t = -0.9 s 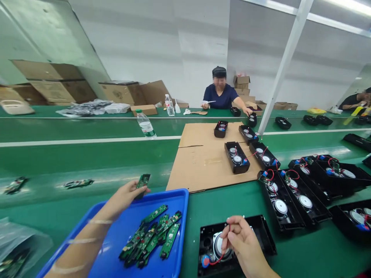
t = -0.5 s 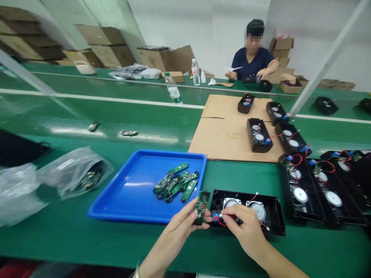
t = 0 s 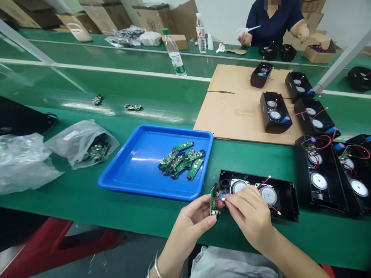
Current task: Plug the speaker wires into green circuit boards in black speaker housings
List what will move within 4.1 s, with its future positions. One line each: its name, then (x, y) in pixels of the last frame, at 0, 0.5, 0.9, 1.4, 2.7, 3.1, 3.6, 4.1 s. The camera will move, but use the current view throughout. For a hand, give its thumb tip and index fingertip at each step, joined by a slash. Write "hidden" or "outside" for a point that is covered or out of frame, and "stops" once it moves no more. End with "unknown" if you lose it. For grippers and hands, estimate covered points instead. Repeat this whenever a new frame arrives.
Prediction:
green circuit board: (214, 201) (218, 213) (223, 216) (226, 210) (237, 191) (239, 187) (242, 182) (244, 179)
black speaker housing with wires: (258, 195) (258, 195) (258, 195) (258, 195) (255, 182) (257, 177) stops
left hand: (217, 216)/(219, 196) (222, 228)/(224, 208) (227, 235)/(231, 210) (233, 227)/(233, 214) (244, 195)/(237, 186) (245, 190)/(241, 182) (249, 185)/(246, 175) (250, 183)/(249, 173)
right hand: (230, 199)/(224, 201) (231, 213)/(224, 215) (236, 218)/(229, 219) (238, 212)/(233, 218) (271, 204)/(267, 202) (268, 193)/(260, 192) (254, 185)/(251, 191) (256, 183)/(253, 190)

